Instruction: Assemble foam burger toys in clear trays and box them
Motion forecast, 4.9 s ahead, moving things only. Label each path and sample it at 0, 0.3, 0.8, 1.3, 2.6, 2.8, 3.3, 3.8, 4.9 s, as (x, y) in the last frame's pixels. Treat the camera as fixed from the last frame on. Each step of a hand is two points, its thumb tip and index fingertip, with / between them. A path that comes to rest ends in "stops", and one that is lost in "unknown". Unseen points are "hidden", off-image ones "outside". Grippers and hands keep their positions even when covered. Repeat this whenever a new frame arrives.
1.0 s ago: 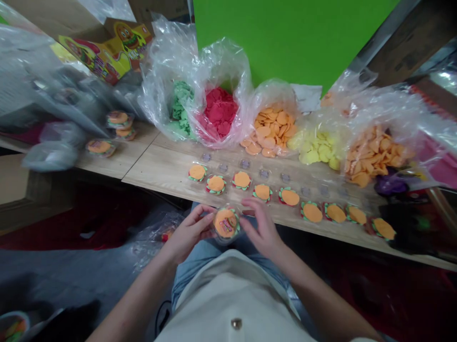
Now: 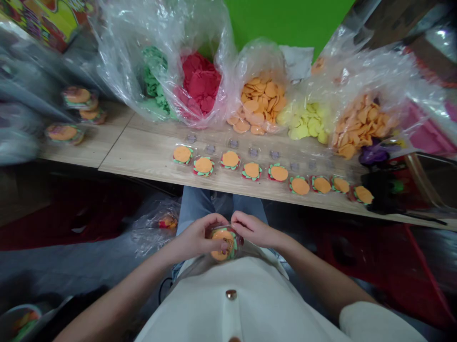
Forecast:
foam burger in clear tray: (224, 244) (222, 220) (226, 201) (230, 198) (227, 240) (224, 240) (220, 242) (225, 200) (246, 232)
left hand: (229, 245)/(230, 228) (228, 218)/(221, 206) (225, 200)/(216, 193) (227, 201)/(216, 192) (228, 227)/(231, 224) (227, 223)/(229, 223) (212, 226)/(214, 225) (223, 196)/(222, 189) (247, 239)/(255, 222)
right hand: (232, 226)/(235, 230) (239, 219)/(239, 227) (238, 205)/(235, 210) (248, 202)/(246, 209) (238, 235)/(239, 238) (235, 236)/(238, 238) (233, 235)/(233, 237) (241, 207)/(240, 214) (259, 223)/(258, 225)

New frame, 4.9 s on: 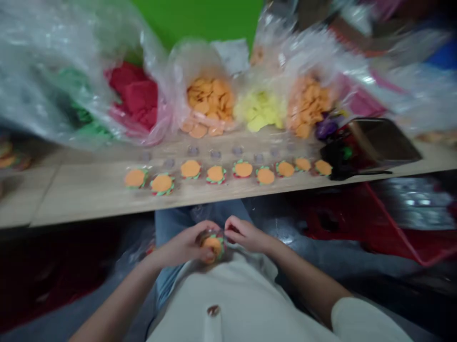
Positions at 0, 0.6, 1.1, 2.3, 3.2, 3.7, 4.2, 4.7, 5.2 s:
foam burger in clear tray: (211, 247) (231, 197) (233, 180) (187, 175) (187, 179) (172, 179) (48, 159) stops
foam burger in clear tray: (136, 178) (136, 178) (136, 178) (136, 178) (136, 178) (136, 178) (136, 178) (119, 187) (118, 202)
left hand: (213, 254)/(220, 232) (249, 187)/(240, 176) (247, 174)/(242, 165) (171, 180)/(167, 167) (161, 185)/(156, 172) (146, 187)/(139, 174) (12, 162)/(19, 170) (90, 189)/(99, 194) (68, 215)/(84, 215)
right hand: (229, 229)/(230, 231) (354, 161)/(355, 164) (348, 174)/(348, 179) (212, 197)/(210, 187) (188, 200)/(200, 174) (162, 197)/(162, 201) (154, 197)/(155, 201) (133, 172)/(138, 173) (122, 195)/(122, 186)

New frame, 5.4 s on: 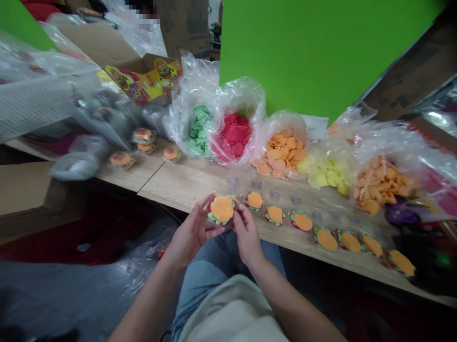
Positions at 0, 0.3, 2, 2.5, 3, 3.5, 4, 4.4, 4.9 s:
foam burger in clear tray: (222, 210) (231, 213) hidden hidden (268, 293) (258, 264) (264, 243) (259, 255) (262, 303)
left hand: (200, 203)/(214, 196) (221, 213)/(227, 200) unknown
right hand: (236, 213)/(233, 203) (245, 220)/(246, 207) (258, 294)/(263, 298) unknown

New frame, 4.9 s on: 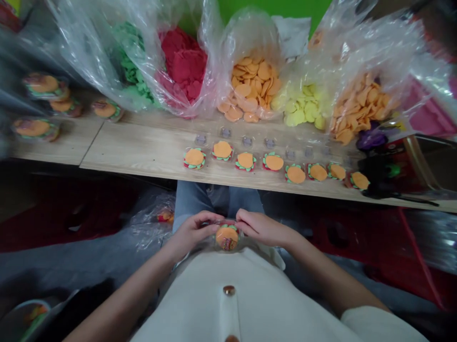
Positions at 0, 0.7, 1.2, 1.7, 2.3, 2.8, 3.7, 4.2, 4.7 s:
foam burger in clear tray: (227, 237) (235, 240) (230, 237) (243, 241) (241, 249) (241, 249) (240, 231) (236, 240) (238, 242)
left hand: (222, 225)/(223, 219) (227, 232)/(227, 227) (225, 223)/(228, 224) (239, 229)/(237, 226) (240, 237)/(243, 236) (243, 246)/(241, 238) (234, 219)/(233, 215) (239, 230)/(238, 229) (244, 231)/(245, 232)
right hand: (237, 225)/(240, 228) (238, 227)/(245, 234) (242, 227)/(245, 230) (247, 236)/(251, 238) (251, 247)/(251, 248) (246, 248)/(249, 246) (254, 229)/(255, 233) (247, 242)/(250, 243) (246, 238)/(245, 234)

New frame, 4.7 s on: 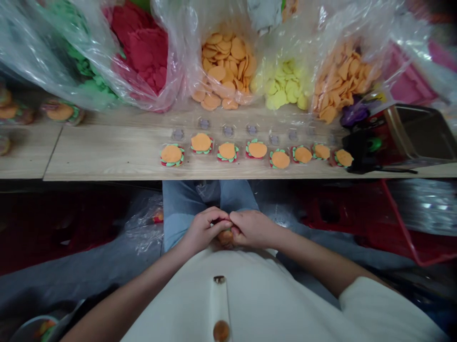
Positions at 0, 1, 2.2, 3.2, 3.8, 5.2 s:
foam burger in clear tray: (226, 236) (229, 240) (231, 235) (249, 164) (255, 160) (172, 147)
left hand: (230, 224)/(232, 224) (231, 231)/(234, 231) (233, 220)/(234, 223) (245, 146)/(258, 146) (263, 152)/(267, 144) (154, 148)/(143, 133)
right hand: (234, 230)/(233, 226) (236, 237)/(236, 233) (236, 226)/(239, 228) (381, 155)/(379, 158) (385, 165)/(380, 166) (201, 169)/(199, 166)

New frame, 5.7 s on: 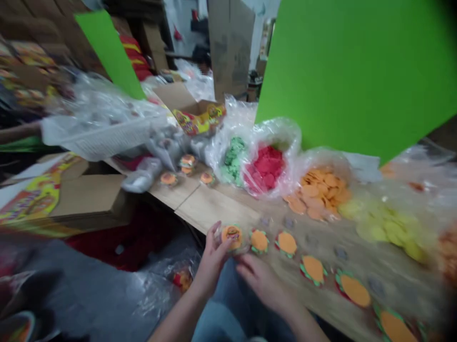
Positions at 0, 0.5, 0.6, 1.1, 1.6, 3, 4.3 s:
foam burger in clear tray: (231, 237) (183, 185) stops
foam burger in clear tray: (259, 241) (259, 241) (259, 241) (253, 237) (250, 243) outside outside
left hand: (228, 232)/(219, 220) (187, 200)/(183, 201) (206, 216)/(205, 216) (244, 238)/(242, 236) (246, 240)/(243, 242) (256, 337)/(259, 336) (290, 338)/(290, 341)
right hand: (240, 270)/(233, 262) (267, 262)/(259, 260) (281, 228)/(276, 228) (268, 229)/(260, 221) (262, 264)/(257, 241) outside outside

